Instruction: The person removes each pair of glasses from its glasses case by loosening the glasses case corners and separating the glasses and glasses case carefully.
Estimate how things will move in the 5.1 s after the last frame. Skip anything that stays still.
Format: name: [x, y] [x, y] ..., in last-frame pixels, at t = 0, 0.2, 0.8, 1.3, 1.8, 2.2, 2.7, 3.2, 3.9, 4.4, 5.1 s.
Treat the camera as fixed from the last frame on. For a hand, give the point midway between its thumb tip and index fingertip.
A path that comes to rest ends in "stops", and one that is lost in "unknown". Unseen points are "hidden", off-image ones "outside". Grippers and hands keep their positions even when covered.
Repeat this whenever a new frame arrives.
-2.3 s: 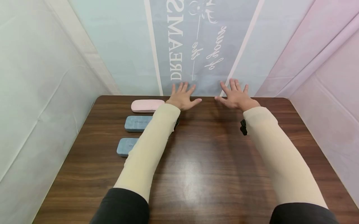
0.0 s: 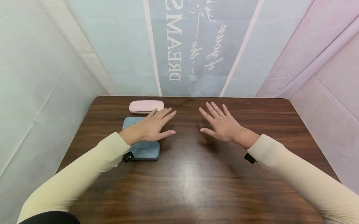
left hand: [178, 122] [173, 125] [153, 130] [141, 135] [131, 142] [130, 147] stops

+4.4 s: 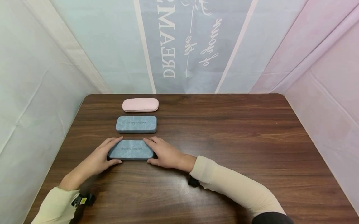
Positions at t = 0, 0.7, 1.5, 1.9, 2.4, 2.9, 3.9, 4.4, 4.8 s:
blue glasses case: [131, 150] [132, 150] [138, 149] [143, 149] [150, 148] [159, 146] [178, 147] [186, 144] [189, 142]
left hand: [123, 150] [123, 150] [129, 150] [134, 150] [142, 149] [150, 148] [169, 149] [177, 146] [181, 143]
right hand: [146, 150] [147, 150] [154, 147] [159, 147] [166, 147] [175, 145] [193, 147] [201, 144] [204, 141]

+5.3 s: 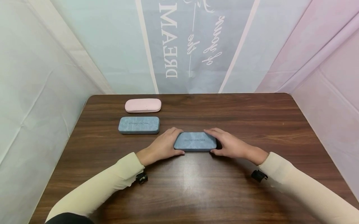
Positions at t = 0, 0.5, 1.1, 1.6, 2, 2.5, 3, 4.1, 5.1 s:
left hand: [187, 143] [187, 142] [187, 137] [187, 138] [187, 138] [187, 138] [187, 138] [187, 136] [185, 136]
right hand: [210, 141] [210, 140] [209, 137] [209, 136] [209, 136] [209, 135] [209, 135] [209, 132] [210, 128]

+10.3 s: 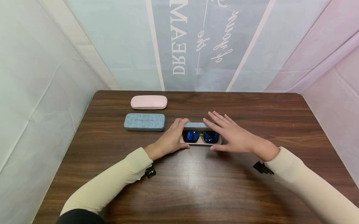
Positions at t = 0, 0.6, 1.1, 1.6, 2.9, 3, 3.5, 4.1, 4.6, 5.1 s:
right hand: [210, 134] [207, 142] [205, 149] [203, 154] [203, 141] [202, 140] stops

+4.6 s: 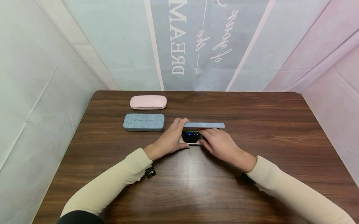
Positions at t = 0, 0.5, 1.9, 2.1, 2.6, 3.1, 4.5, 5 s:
blue-lensed sunglasses with neon green arms: [197, 136] [197, 136] [197, 136] [197, 136] [197, 136] [197, 136] [200, 146] [197, 155]
right hand: [202, 137] [202, 138] [203, 140] [203, 140] [204, 141] [204, 140] [209, 146] [205, 157]

